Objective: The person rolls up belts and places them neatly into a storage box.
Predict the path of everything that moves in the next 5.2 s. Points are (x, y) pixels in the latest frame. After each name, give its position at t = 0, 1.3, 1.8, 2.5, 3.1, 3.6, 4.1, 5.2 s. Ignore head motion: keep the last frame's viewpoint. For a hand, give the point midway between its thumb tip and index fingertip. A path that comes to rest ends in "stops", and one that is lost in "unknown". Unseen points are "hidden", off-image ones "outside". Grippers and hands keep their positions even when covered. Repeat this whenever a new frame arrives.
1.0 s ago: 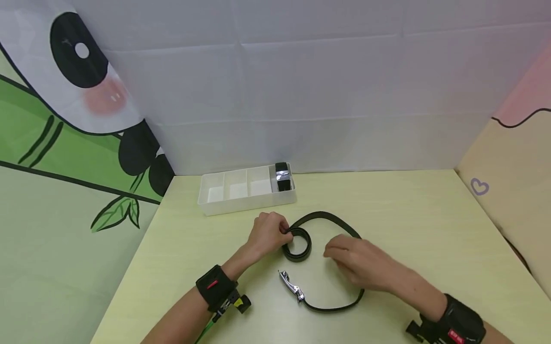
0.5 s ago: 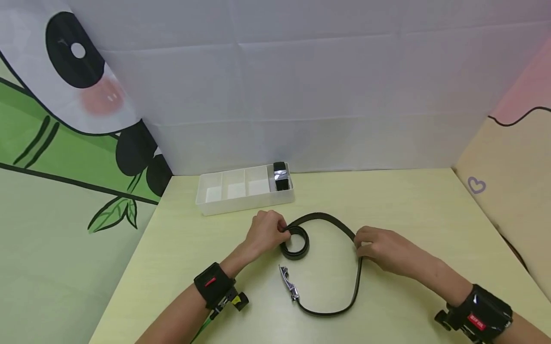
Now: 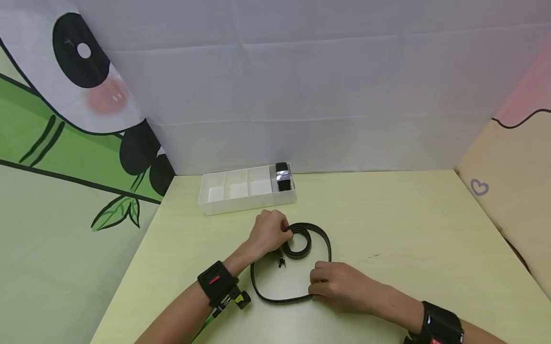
black belt with silver buckle: (297, 248) (294, 251) (293, 253) (293, 254) (296, 263) (290, 268) stops
left hand: (281, 233) (281, 235) (280, 237) (284, 235) (267, 241) (293, 224) (296, 227) (258, 243)
right hand: (306, 293) (300, 260) (297, 260) (295, 260) (303, 267) (295, 279) (295, 281) (294, 284)

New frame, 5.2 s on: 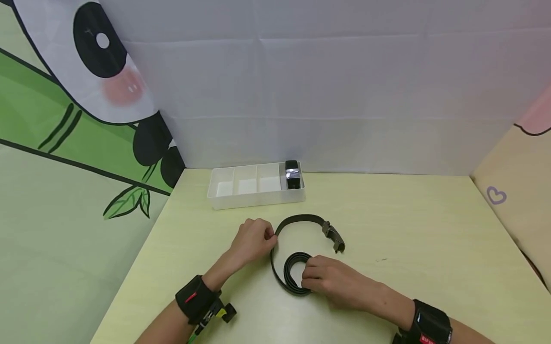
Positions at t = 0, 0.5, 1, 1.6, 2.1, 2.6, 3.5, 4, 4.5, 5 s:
black belt with silver buckle: (299, 265) (303, 264) (302, 265) (301, 264) (300, 262) (300, 259) (303, 245) stops
left hand: (266, 240) (294, 236) (278, 250) (282, 250) (284, 252) (283, 252) (281, 236) stops
right hand: (300, 283) (298, 282) (299, 281) (297, 281) (296, 278) (299, 271) (329, 274) (298, 300) (304, 276) (317, 257)

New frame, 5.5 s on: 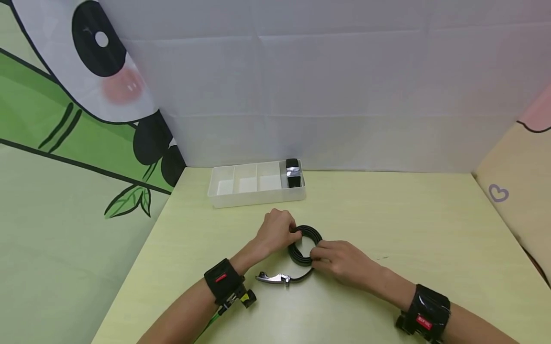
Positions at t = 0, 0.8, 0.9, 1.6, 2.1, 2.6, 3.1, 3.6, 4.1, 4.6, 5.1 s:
black belt with silver buckle: (303, 249) (303, 251) (303, 252) (302, 253) (304, 253) (304, 251) (304, 251) (305, 250) (299, 222) (300, 221) (297, 228)
left hand: (285, 235) (285, 238) (284, 239) (288, 245) (288, 269) (284, 269) (288, 261) (291, 262) (291, 225) (290, 215) (287, 213)
right hand: (304, 263) (304, 263) (304, 263) (303, 264) (304, 264) (305, 264) (306, 264) (308, 260) (311, 227) (294, 233) (292, 233)

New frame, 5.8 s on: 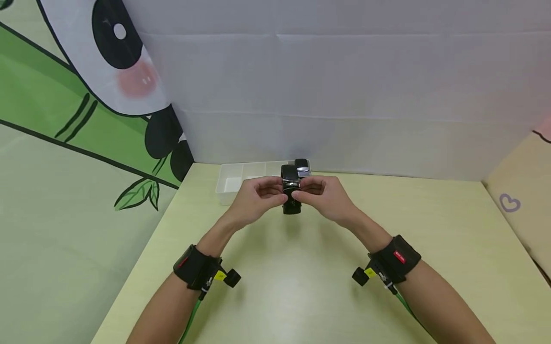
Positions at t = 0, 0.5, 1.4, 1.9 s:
black belt with silver buckle: (291, 189) (281, 163) (276, 173) (277, 175)
left hand: (278, 191) (269, 167) (265, 173) (264, 168)
right hand: (288, 192) (275, 168) (269, 174) (271, 173)

